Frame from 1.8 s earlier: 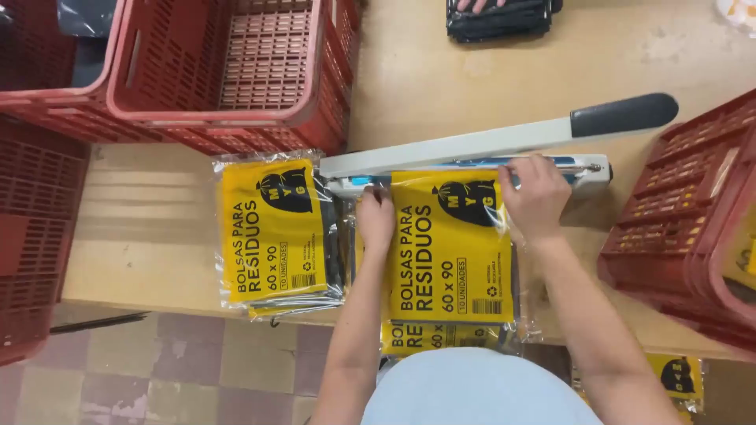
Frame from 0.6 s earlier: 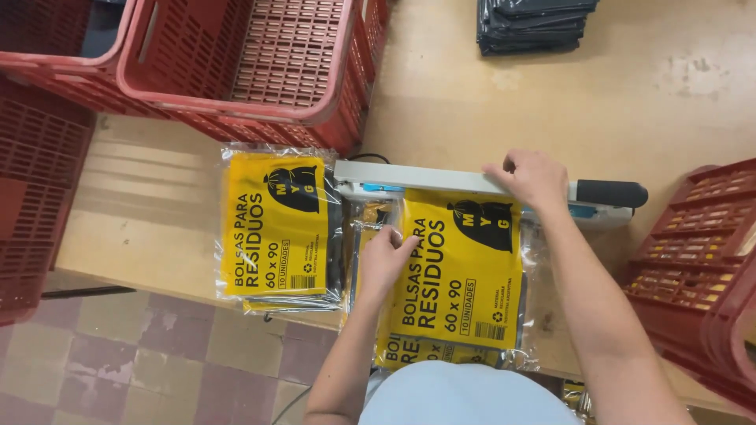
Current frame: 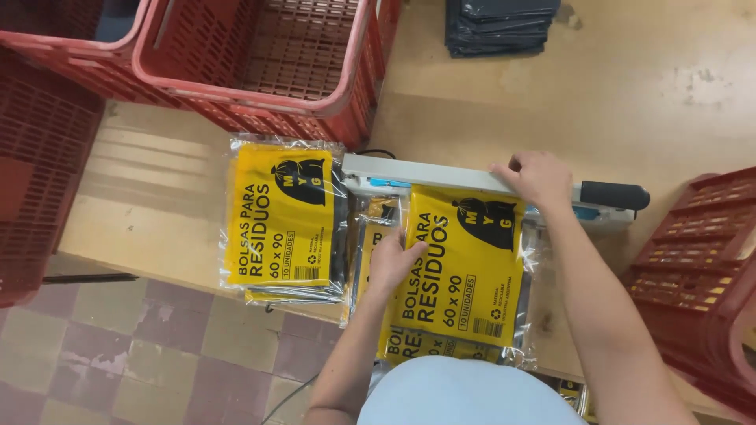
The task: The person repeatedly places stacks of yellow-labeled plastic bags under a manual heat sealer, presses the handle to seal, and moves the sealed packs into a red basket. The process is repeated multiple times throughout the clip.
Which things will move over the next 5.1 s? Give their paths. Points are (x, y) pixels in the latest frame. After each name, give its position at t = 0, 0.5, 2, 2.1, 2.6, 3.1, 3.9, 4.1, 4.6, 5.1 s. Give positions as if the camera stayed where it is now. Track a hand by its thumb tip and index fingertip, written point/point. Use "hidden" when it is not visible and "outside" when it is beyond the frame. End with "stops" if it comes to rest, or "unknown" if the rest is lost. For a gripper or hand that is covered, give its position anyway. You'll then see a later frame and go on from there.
white manual heat sealer with black handle: (491, 189) (500, 181) (503, 179) (503, 179) (503, 179) (504, 183) (489, 186) stops
yellow pack of trash bags: (464, 264) (465, 262) (287, 213) stops
yellow pack of trash bags: hidden hidden (454, 291) (454, 293) (454, 270) (458, 262) stops
left hand: (431, 245)/(409, 236) (425, 249)/(412, 242) (393, 236)/(395, 235) (399, 240)/(400, 237) (392, 204)/(394, 202) (394, 199)/(395, 199) (406, 214)/(392, 208) (420, 236)/(399, 230) (433, 243)/(407, 235) (429, 251)/(409, 240)
right hand: (491, 166)/(511, 178) (536, 159)/(536, 151) (523, 252)/(537, 245) (505, 253)/(523, 245) (527, 214)/(534, 213) (516, 179)/(520, 182) (492, 164)/(513, 176) stops

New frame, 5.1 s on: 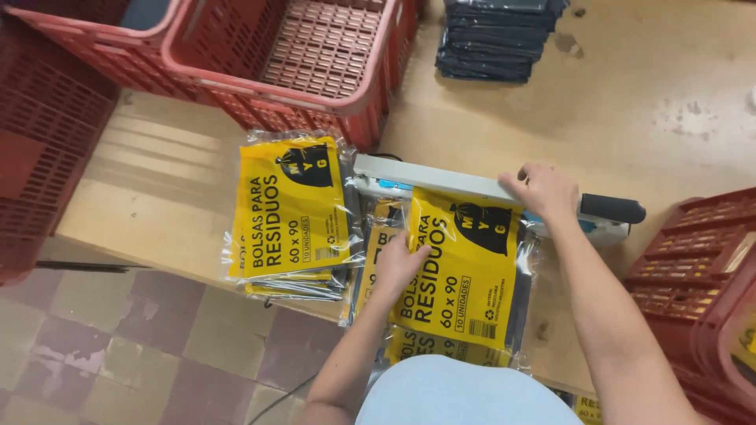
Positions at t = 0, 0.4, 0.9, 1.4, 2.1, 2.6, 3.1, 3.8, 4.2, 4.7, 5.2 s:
white manual heat sealer with black handle: (494, 195) (506, 186) (506, 186) (506, 186) (506, 186) (506, 186) (509, 187) (493, 195) (492, 196) (493, 198) (502, 196)
yellow pack of trash bags: (463, 269) (463, 266) (294, 211) (288, 220) stops
yellow pack of trash bags: hidden hidden (461, 302) (462, 304) (461, 301) (455, 280) (457, 268) (457, 264) (460, 262) (456, 264) (457, 271)
left hand: (436, 251)/(415, 241) (424, 253)/(414, 241) (257, 203)/(241, 200) (363, 232)/(358, 227) (407, 241)/(410, 242) (404, 204)/(403, 209) (403, 194)/(406, 198) (421, 222)/(406, 226) (433, 237)/(416, 240) (433, 243)/(418, 248) (420, 248)/(406, 238)
right hand: (498, 176)/(521, 182) (522, 167)/(534, 152) (516, 269)/(534, 263) (526, 262)/(533, 261) (520, 259)/(537, 252) (520, 224)/(523, 223) (502, 163)/(527, 161) (484, 171)/(508, 183) (483, 172)/(507, 179) (484, 175)/(508, 184) (503, 167)/(511, 163)

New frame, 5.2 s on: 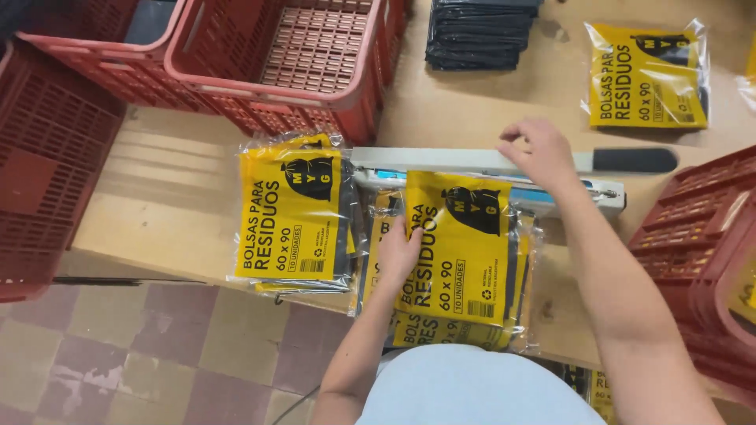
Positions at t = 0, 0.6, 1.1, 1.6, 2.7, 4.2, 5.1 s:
yellow pack of trash bags: (459, 248) (294, 213) (291, 210) (291, 210) (291, 210) (291, 210) hidden
yellow pack of trash bags: hidden (463, 285) (454, 279) (468, 257) (452, 250) (459, 248) (284, 194)
left hand: (422, 229)/(408, 221) (256, 201)/(243, 202) (422, 229)/(405, 223) (417, 213)/(412, 221) (397, 185)/(402, 188) (432, 228)/(419, 234) (243, 194)/(234, 195)
right hand: (497, 144)/(505, 139) (520, 244)/(538, 239) (510, 214)/(520, 215) (528, 191)/(534, 190) (490, 146)/(507, 163) (489, 153)/(508, 169) (512, 229)/(527, 224)

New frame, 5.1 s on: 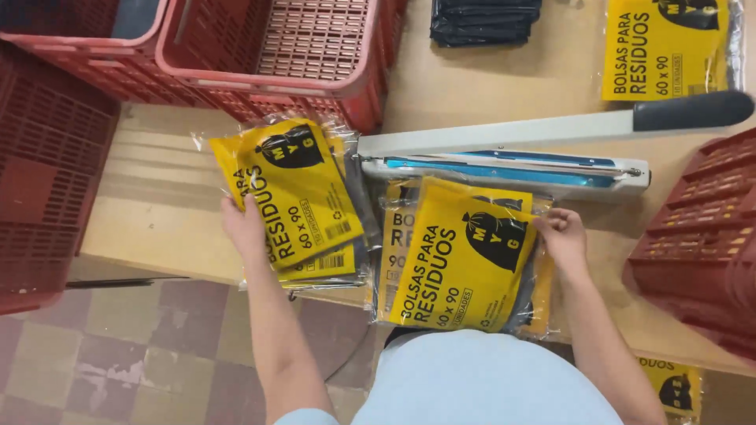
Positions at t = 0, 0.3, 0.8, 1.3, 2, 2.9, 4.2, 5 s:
white manual heat sealer with black handle: (520, 150) (520, 150) (520, 150) (522, 156) (505, 165) (507, 164) (515, 151) (515, 151)
yellow pack of trash bags: (463, 260) (468, 261) (471, 251) (481, 239) (484, 239) (484, 238) (278, 195) (278, 195)
yellow pack of trash bags: hidden hidden hidden hidden hidden hidden (467, 254) (475, 240)
left hand: (252, 197)/(243, 198) (362, 202)/(353, 203) (414, 189)/(416, 191) (422, 174)/(422, 182) (442, 202)/(431, 209) (472, 218)/(439, 209) (320, 192)/(314, 191) (415, 177)/(417, 181)
right hand: (533, 220)/(548, 213) (542, 221)/(547, 216) (546, 189)/(549, 188) (527, 148)/(543, 153) (506, 141)/(525, 150) (505, 138)/(524, 152) (536, 205)/(537, 204) (547, 172)/(543, 170)

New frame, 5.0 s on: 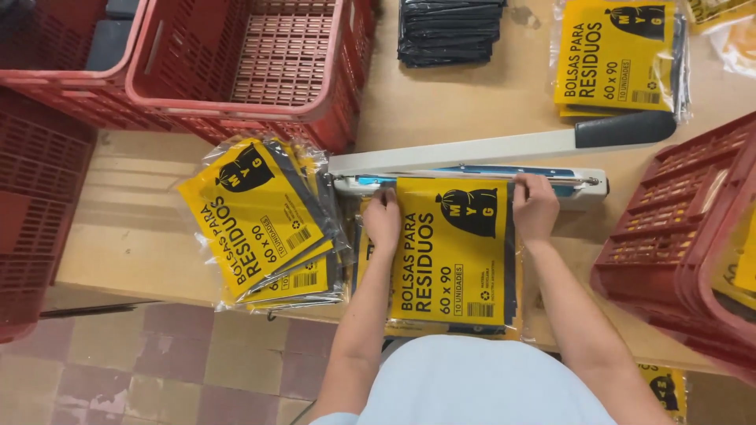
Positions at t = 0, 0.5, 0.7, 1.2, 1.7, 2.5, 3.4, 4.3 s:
white manual heat sealer with black handle: (484, 162) (483, 164) (474, 174) (474, 172) (476, 174) (466, 167) stops
yellow pack of trash bags: (452, 250) (454, 249) (451, 250) (455, 250) (460, 249) (450, 256) (282, 220) (251, 255)
stack of yellow trash bag packs: (272, 229) (272, 229) (272, 229) (272, 229) (272, 229) (272, 229) (279, 224) (249, 246)
left hand: (391, 191)/(393, 195) (389, 190)/(392, 191) (386, 189)/(392, 195) (420, 216)/(410, 222) (429, 232)/(416, 235) (410, 263)/(409, 260) (252, 202)/(227, 196) (227, 232)/(231, 242)
right hand: (518, 181)/(514, 180) (482, 135)/(503, 143) (477, 149)/(498, 165) (471, 154)/(493, 163) (473, 152)/(494, 159) (494, 167)/(499, 166) (330, 225)/(338, 208) (258, 248)/(302, 249)

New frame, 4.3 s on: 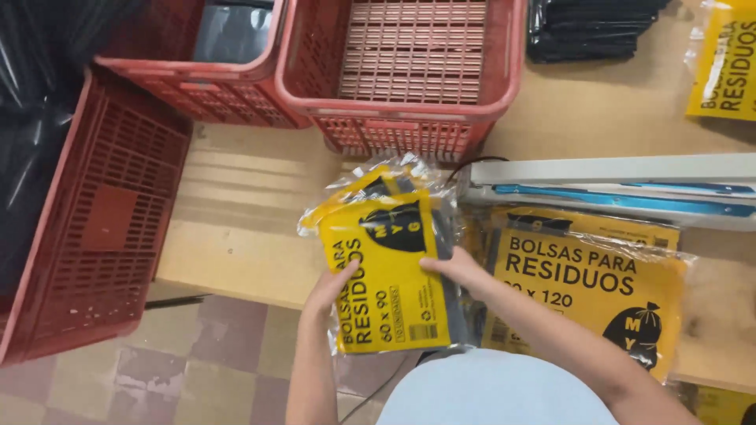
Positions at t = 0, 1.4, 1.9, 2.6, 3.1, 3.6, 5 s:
yellow pack of trash bags: (387, 272) (642, 405) outside outside outside hidden hidden
stack of yellow trash bag packs: (387, 262) (649, 343) outside outside outside hidden hidden
left hand: (380, 250)/(360, 255) (555, 377)/(531, 348) outside outside outside outside outside
right hand: (399, 266)/(428, 264) outside outside outside outside outside outside

